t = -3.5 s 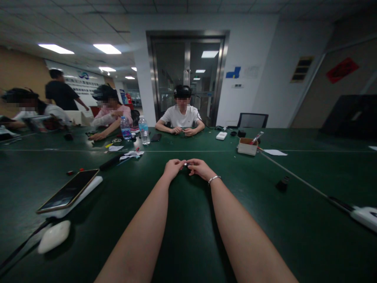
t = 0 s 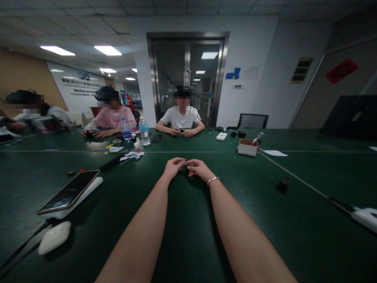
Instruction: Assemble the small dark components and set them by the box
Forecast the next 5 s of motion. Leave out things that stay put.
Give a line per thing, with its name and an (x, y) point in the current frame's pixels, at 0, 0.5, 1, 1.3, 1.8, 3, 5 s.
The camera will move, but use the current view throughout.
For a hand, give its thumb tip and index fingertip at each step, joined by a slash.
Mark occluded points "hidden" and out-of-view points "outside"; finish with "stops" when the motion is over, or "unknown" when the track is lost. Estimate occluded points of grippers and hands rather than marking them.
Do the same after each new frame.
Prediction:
black binder clip: (186, 165) (185, 165) (187, 164) (187, 165) (177, 164) (116, 176) (116, 176)
black binder clip: (283, 186) (283, 186) (283, 186) (283, 186) (283, 186) (244, 176) (193, 165)
left hand: (186, 161)/(186, 160) (186, 161)/(184, 163) (186, 160)/(181, 164) (185, 160)/(180, 165) (181, 157)/(177, 159) (122, 163)/(116, 162) (90, 179)/(80, 178)
right hand: (186, 168)/(186, 164) (186, 169)/(185, 164) (184, 170)/(184, 161) (182, 170)/(183, 162) (181, 174)/(185, 157) (242, 178)/(239, 174) (190, 169)/(190, 166)

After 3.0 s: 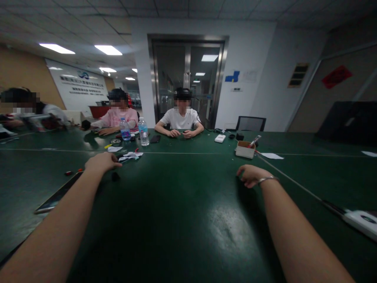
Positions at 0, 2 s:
black binder clip: (242, 178) (192, 166)
left hand: (121, 163)/(115, 162) (89, 179)/(79, 178)
right hand: (240, 180)/(236, 176) (189, 170)/(189, 167)

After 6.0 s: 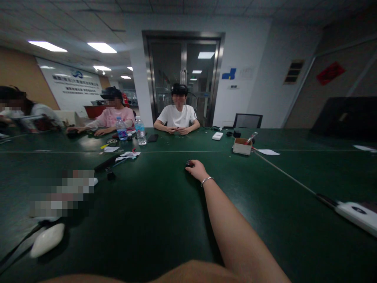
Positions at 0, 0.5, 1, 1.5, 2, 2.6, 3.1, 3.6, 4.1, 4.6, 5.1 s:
right hand: (186, 168)/(186, 165) (185, 167)/(185, 163) (187, 167)/(186, 162) (188, 166)/(186, 160) stops

